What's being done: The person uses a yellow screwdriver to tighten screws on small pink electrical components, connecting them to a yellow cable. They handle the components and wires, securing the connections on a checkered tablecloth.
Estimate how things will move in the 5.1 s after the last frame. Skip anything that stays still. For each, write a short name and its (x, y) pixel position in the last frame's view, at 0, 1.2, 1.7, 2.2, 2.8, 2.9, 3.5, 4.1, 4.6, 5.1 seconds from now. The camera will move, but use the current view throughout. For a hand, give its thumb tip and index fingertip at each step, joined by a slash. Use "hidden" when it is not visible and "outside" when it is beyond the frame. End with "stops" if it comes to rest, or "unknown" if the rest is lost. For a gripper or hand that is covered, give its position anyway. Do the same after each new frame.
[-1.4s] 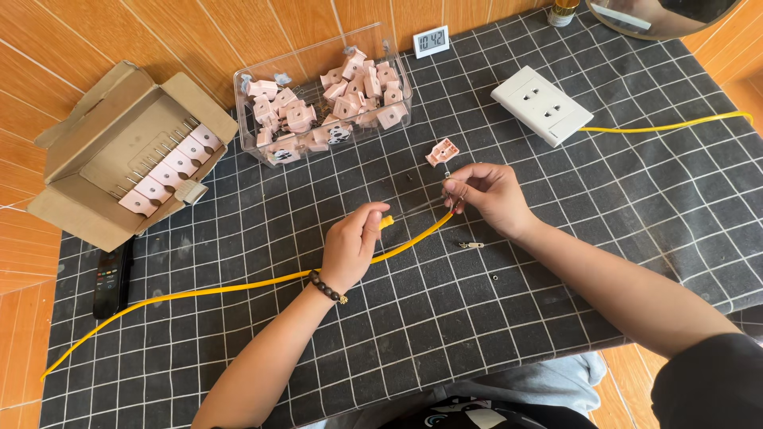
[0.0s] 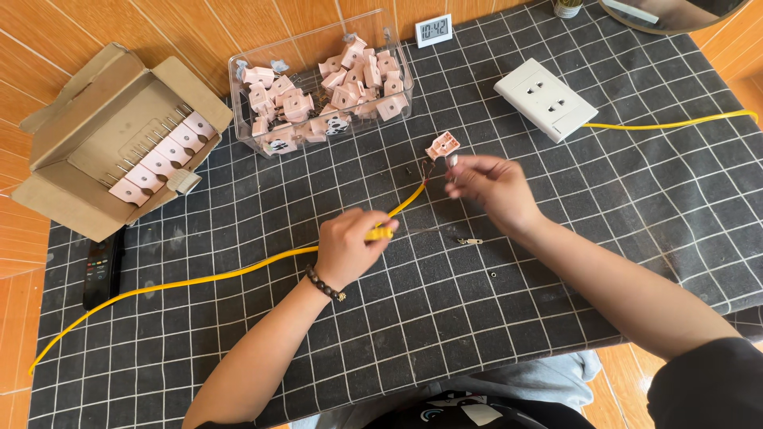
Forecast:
yellow screwdriver: (391, 232) (396, 266) (388, 274) (384, 273) (388, 267) (389, 266) (385, 247) (392, 215) stops
pink plug base half: hidden (467, 177) (458, 187) (451, 194) (430, 230) (430, 230) (433, 223) (456, 175) stops
metal plug prong: hidden (421, 240) (421, 238) (420, 235) (417, 229) (416, 228) (415, 220) (440, 168) stops
left hand: (390, 229)/(389, 219) (404, 238)/(412, 235) (404, 238)/(411, 235) (402, 238)/(410, 237) (402, 231)/(411, 227) (400, 229)/(409, 224) (401, 228)/(399, 213) (384, 228)/(387, 210) (387, 228)/(390, 215) (390, 223)/(392, 216)
right hand: (455, 168)/(449, 163) (461, 186)/(456, 157) (448, 191)/(448, 180) (447, 207)/(447, 191) (420, 245)/(416, 231) (419, 242)/(409, 229) (421, 230)/(412, 218) (444, 180)/(439, 163) (444, 182)/(440, 166) (449, 185)/(447, 166)

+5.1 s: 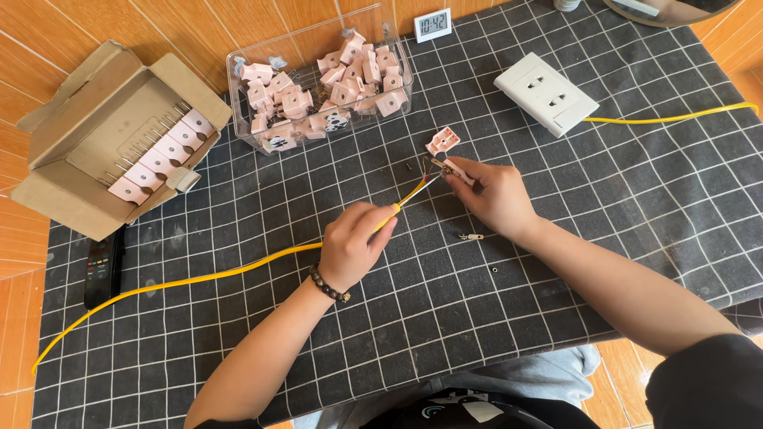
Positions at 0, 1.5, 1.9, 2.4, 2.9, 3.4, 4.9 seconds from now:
yellow screwdriver: (395, 209) (395, 208) (394, 209) (394, 211) (395, 212) (397, 214) (392, 235)
pink plug base half: (458, 172) (457, 175) (456, 175) (456, 176) (457, 175) (458, 174) (436, 199)
metal plug prong: (439, 163) (439, 168) (439, 168) (439, 169) (439, 167) (440, 168) (423, 191)
metal plug prong: (471, 237) (471, 237) (471, 237) (471, 237) (471, 237) (471, 237) (424, 211)
left hand: (392, 217)/(394, 210) (387, 212)/(395, 202) (389, 212)/(396, 199) (388, 216)/(396, 204) (387, 217)/(400, 202) (392, 215)/(402, 200) (409, 213)/(414, 212)
right hand: (451, 178)/(449, 160) (451, 184)/(448, 166) (451, 183)/(448, 166) (450, 183)/(448, 167) (452, 182)/(450, 165) (451, 180)/(448, 164) (431, 200)/(420, 200)

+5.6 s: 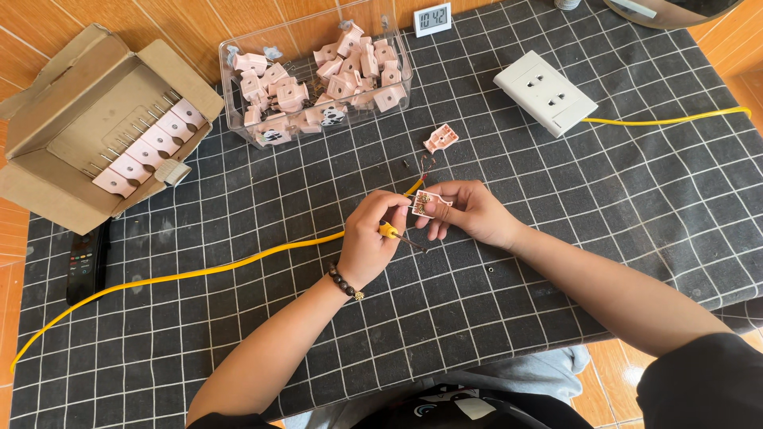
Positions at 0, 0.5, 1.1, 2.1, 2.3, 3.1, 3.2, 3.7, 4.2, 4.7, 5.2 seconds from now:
yellow screwdriver: (393, 234) (400, 241) (386, 181) (405, 198) (401, 198) (401, 202) (402, 199) (400, 204) (408, 209) (432, 243) (431, 241)
pink plug base half: (430, 205) (432, 221) (472, 148) (464, 156) (463, 159) (461, 162) (462, 162) (459, 168) (469, 148) (453, 169) (458, 170)
metal plug prong: (417, 197) (426, 211) hidden (458, 151) (456, 153) (450, 152) (451, 152) (445, 154) stops
metal plug prong: (416, 206) (420, 219) hidden (457, 159) (455, 161) (447, 163) (448, 162) (444, 166) (432, 188) stops
left hand: (403, 204)/(408, 203) (409, 211)/(415, 208) (388, 193)/(384, 175) (401, 207)/(401, 193) (394, 205)/(397, 195) (402, 206)/(403, 196) (396, 204)/(403, 199) (390, 203)/(395, 193) (408, 209)/(409, 202) (431, 246)/(431, 240) (413, 215)/(412, 213)
right hand: (423, 208)/(413, 204) (422, 233)/(417, 234) (460, 153)/(457, 150) (452, 162)/(453, 162) (450, 164)/(454, 162) (451, 169)/(456, 166) (456, 170)/(460, 166) (452, 175)/(458, 168) (462, 156)/(461, 153) (442, 169)/(435, 171) (447, 170)/(440, 176)

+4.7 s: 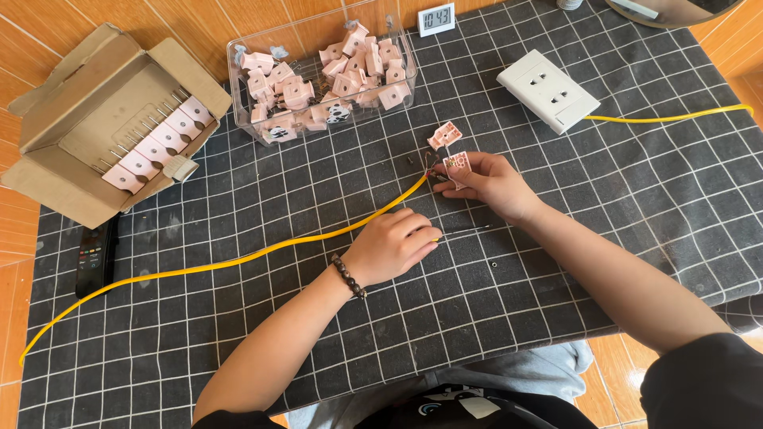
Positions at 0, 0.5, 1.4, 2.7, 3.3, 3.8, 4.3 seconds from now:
yellow cable with stripped end: (227, 263) (227, 263) (229, 263) (213, 252) stops
pink plug base half: (458, 167) (462, 167) (454, 175) (451, 174) (462, 166) (445, 198) (443, 215)
metal plug prong: (449, 155) (452, 155) (452, 158) (450, 157) (451, 154) (427, 195) hidden
metal plug prong: (435, 179) (435, 179) (435, 179) (431, 224) (420, 200) (425, 203) (439, 215)
left hand: (436, 242)/(436, 237) (418, 212)/(417, 210) (386, 196)/(393, 191) (420, 224)/(427, 215) (409, 204)/(412, 201) (410, 206)/(420, 202) (422, 213)/(434, 219)
right hand: (447, 166)/(440, 169) (452, 168)/(445, 173) (446, 180)/(436, 182) (441, 178)/(437, 188) (449, 162)/(447, 180) (430, 209)/(435, 219) (429, 234)/(433, 234)

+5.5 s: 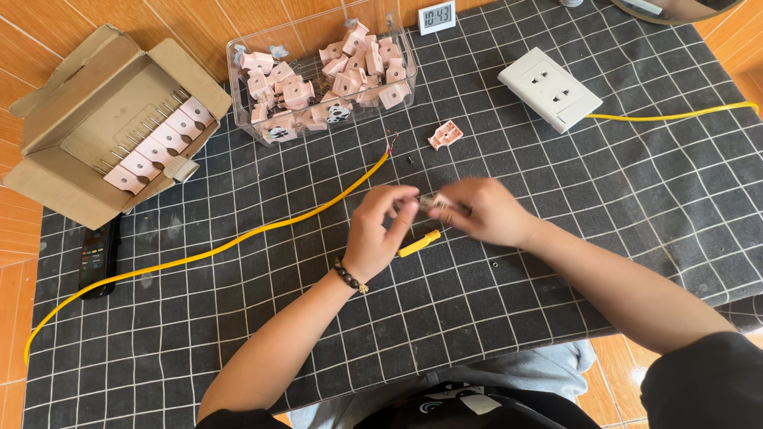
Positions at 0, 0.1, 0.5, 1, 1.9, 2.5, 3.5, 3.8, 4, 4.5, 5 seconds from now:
pink plug cover half: (445, 135) (445, 135) (434, 148) (416, 202) (422, 213) (425, 202) (435, 197) (461, 164) (468, 152) (446, 170) (440, 175)
pink plug base half: (445, 203) (450, 177) (456, 169) (460, 165) (449, 201) (454, 181) (443, 194) hidden hidden hidden hidden
metal plug prong: hidden hidden (443, 165) (446, 158) (441, 175) (453, 158) (463, 147) (466, 144) (471, 131) (449, 150) (442, 156)
metal plug prong: hidden hidden (440, 172) (441, 164) (436, 178) (444, 163) (452, 148) (455, 144) (462, 133) (438, 152) (430, 157)
small dark screw: (409, 160) (409, 160) (409, 160) (409, 160) (409, 160) (409, 160) (409, 160) (414, 165) (417, 168) (425, 177) (433, 186)
left hand: (412, 202)/(416, 192) (401, 196)/(407, 186) (408, 200)/(414, 194) (420, 220)/(420, 205) (436, 234)/(421, 204) (430, 223)/(420, 193) (435, 222)/(430, 195) (413, 187)/(417, 173) (409, 171)/(413, 153) (393, 197)/(401, 187) (431, 188)/(431, 184)
right hand: (430, 210)/(438, 215) (438, 187)/(442, 179) (443, 175)/(449, 174) (443, 167)/(439, 175) (445, 177)/(430, 205) (451, 163)/(435, 184) (426, 209)/(413, 193) (452, 168)/(441, 158) (461, 154)/(451, 148) (437, 181)/(435, 172) (430, 198)/(429, 176)

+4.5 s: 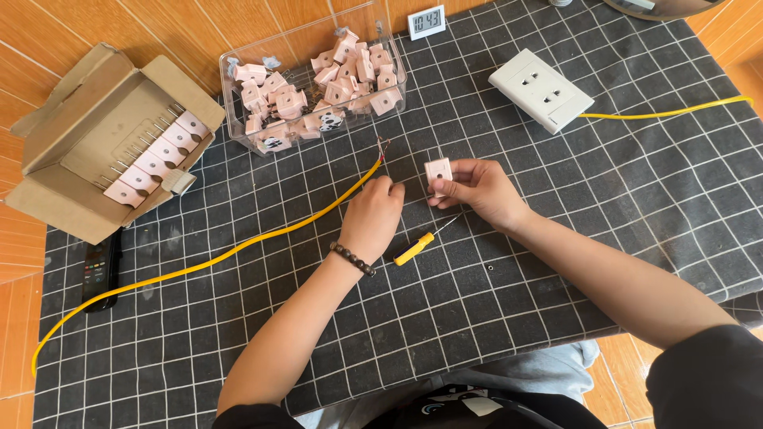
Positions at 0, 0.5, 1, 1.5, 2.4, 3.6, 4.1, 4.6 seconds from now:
yellow screwdriver: (430, 236) (430, 236) (430, 236) (430, 236) (430, 236) (430, 236) (430, 236) (385, 173)
pink plug cover half: (439, 174) (432, 180) (424, 186) (419, 190) (417, 186) (426, 197) (457, 160) (471, 143)
pink plug base half: hidden hidden (434, 187) (429, 191) (428, 189) (438, 198) (458, 165) (473, 148)
metal plug prong: (441, 154) (434, 161) (424, 171) (418, 175) (418, 172) (427, 177) (457, 144) (476, 126)
metal plug prong: (430, 156) (422, 162) (415, 172) (409, 178) (408, 174) (417, 180) (445, 147) (463, 128)
left hand: (388, 202)/(395, 192) (423, 193)/(423, 189) (429, 198)/(413, 165) (432, 207)/(425, 170) (426, 199)/(422, 175) (435, 203)/(434, 181) (421, 249)/(425, 204) (378, 182)/(381, 165)
right hand: (430, 185)/(428, 177) (423, 202)/(422, 180) (425, 207)/(422, 175) (424, 215)/(420, 175) (506, 284)/(500, 273) (442, 196)/(431, 198) (456, 178)/(453, 167) (468, 158)/(466, 150)

